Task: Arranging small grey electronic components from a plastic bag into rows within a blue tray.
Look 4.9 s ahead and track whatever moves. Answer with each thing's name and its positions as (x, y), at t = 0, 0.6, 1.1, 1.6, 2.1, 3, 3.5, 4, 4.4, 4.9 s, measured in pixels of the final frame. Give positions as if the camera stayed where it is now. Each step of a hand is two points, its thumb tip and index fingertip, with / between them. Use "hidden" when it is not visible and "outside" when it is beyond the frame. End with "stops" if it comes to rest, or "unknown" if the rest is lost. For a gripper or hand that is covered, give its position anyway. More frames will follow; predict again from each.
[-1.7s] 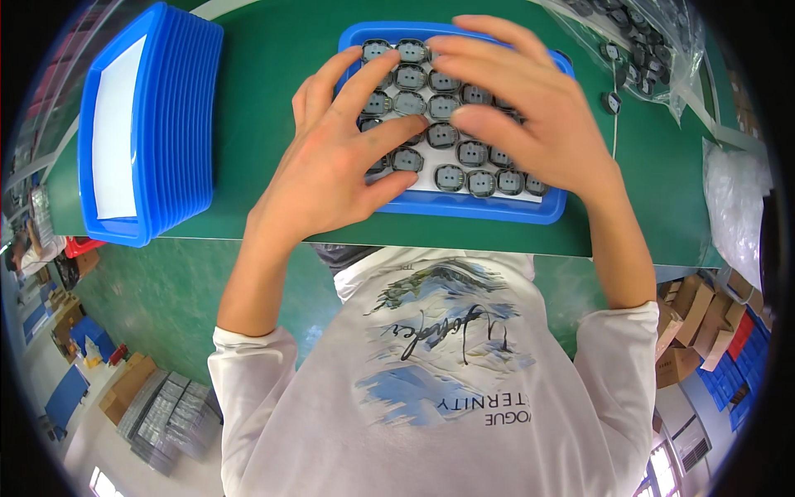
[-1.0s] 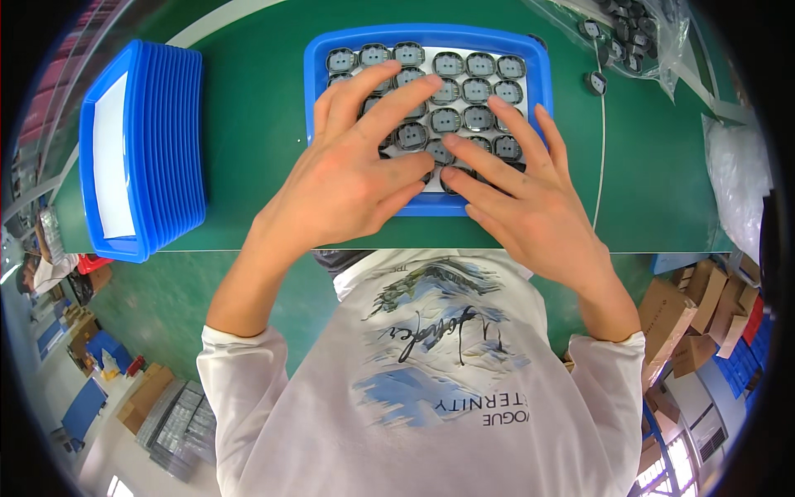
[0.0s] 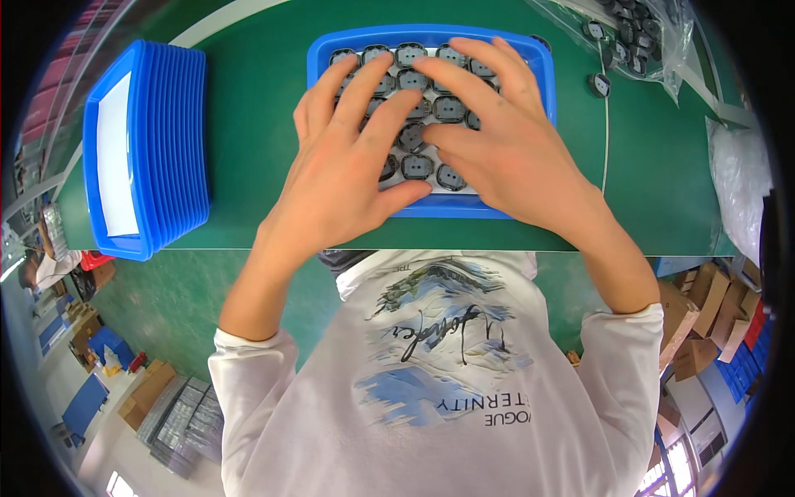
left hand: (413, 186)/(419, 99) (373, 180)/(376, 96) (413, 182)/(420, 83) (414, 181)/(438, 117) (433, 161)/(458, 136) (433, 185)/(447, 164) (431, 193)/(446, 172) (445, 110)/(454, 75) (437, 96)/(452, 60) (429, 102)/(450, 65)
right hand: (452, 147)/(442, 134) (430, 147)/(435, 138) (440, 117)/(427, 100) (477, 129)/(471, 108) (509, 93)/(502, 72) (506, 133)/(498, 109) (476, 134)/(478, 97) (476, 119)/(490, 68) (478, 112)/(482, 57) (495, 155)/(497, 134)

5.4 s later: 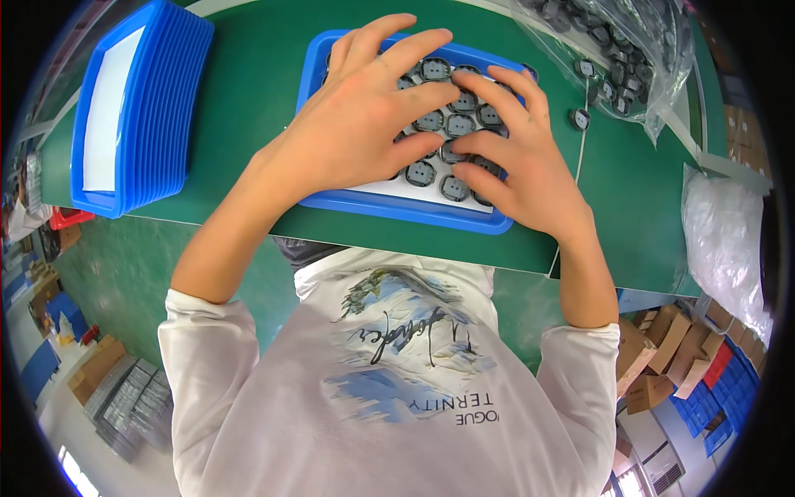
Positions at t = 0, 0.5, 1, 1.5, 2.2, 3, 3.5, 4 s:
left hand: (423, 137)/(454, 98) (441, 139)/(464, 54) (442, 123)/(470, 57) (454, 87)/(463, 19) (356, 12)/outside (310, 7)/outside stops
right hand: (463, 170)/(465, 156) (456, 140)/(469, 101) (455, 144)/(471, 92) (509, 115)/(499, 93) (505, 135)/(498, 116) (499, 158)/(494, 116) (498, 174)/(496, 142) (506, 194)/(493, 163)

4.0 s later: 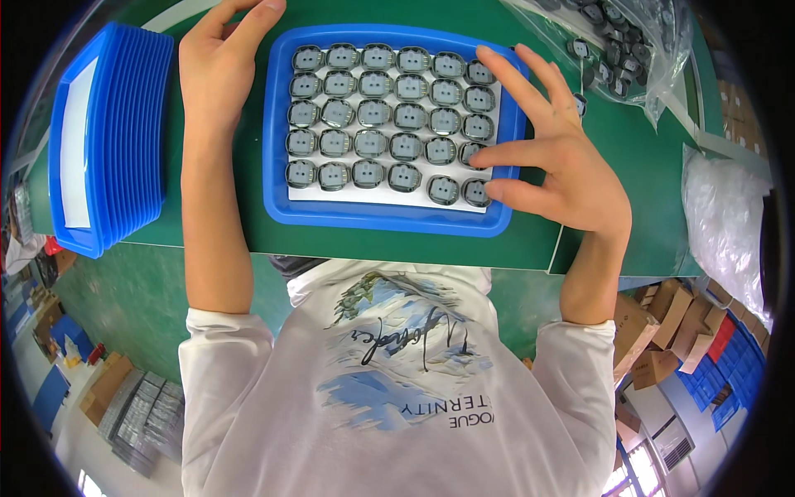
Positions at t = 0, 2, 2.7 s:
left hand: (269, 4)/outside (275, 0)/outside (326, 176)/(353, 60)
right hand: (502, 190)/(485, 158) (455, 204)/(452, 184) (482, 203)/(491, 198)

